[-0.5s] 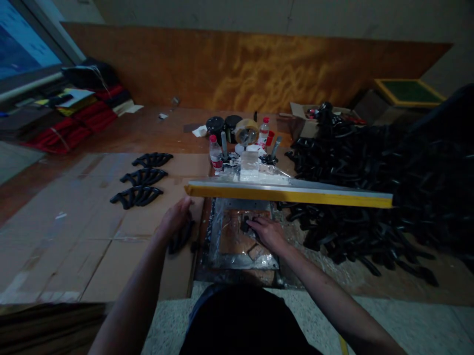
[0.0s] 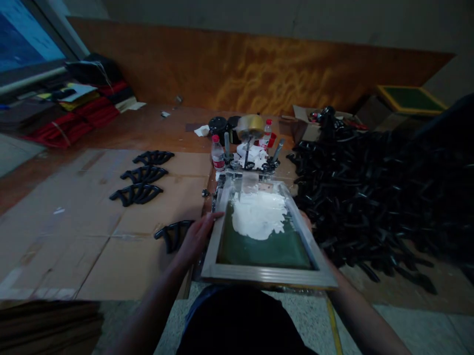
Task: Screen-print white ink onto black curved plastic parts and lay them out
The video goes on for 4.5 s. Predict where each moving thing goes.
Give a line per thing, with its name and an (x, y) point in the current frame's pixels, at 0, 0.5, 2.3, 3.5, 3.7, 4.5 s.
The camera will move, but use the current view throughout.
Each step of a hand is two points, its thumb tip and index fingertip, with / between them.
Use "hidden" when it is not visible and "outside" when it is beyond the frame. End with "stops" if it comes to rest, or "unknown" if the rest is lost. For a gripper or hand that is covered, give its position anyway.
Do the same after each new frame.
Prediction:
aluminium printing screen with green mesh: (261, 230) (255, 230) (263, 188) (254, 230) stops
ink-covered block squeegee: (250, 185) (246, 220) (249, 168) (249, 168) (247, 221) (248, 193)
left hand: (213, 213)/(221, 213) (222, 230)/(220, 221) unknown
right hand: (283, 211)/(281, 208) (250, 224)/(246, 224) (296, 218)/(292, 220) (263, 200)/(263, 183) (250, 224)/(246, 223) (253, 194)/(251, 181)

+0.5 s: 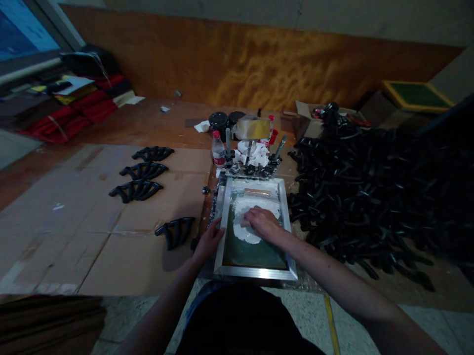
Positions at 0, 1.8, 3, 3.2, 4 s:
aluminium printing screen with green mesh: (256, 228) (265, 186) (255, 228) stops
ink-covered block squeegee: (247, 218) (250, 166) (250, 166) (248, 219) (250, 191)
right hand: (251, 222)/(247, 222) (298, 217)/(293, 219) (265, 198)/(265, 181) (251, 222)/(247, 221) (255, 192)/(252, 179)

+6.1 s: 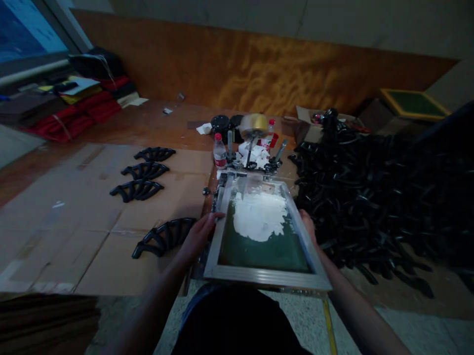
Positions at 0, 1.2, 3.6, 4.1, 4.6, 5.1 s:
aluminium printing screen with green mesh: (261, 230) (255, 232) (270, 191) stops
ink-covered block squeegee: (253, 185) (245, 199) (258, 166) stops
crumpled white tissue: hidden hidden (266, 162) (297, 176) (272, 199) (246, 223)
left hand: (216, 214)/(222, 214) (223, 225)/(220, 217) unknown

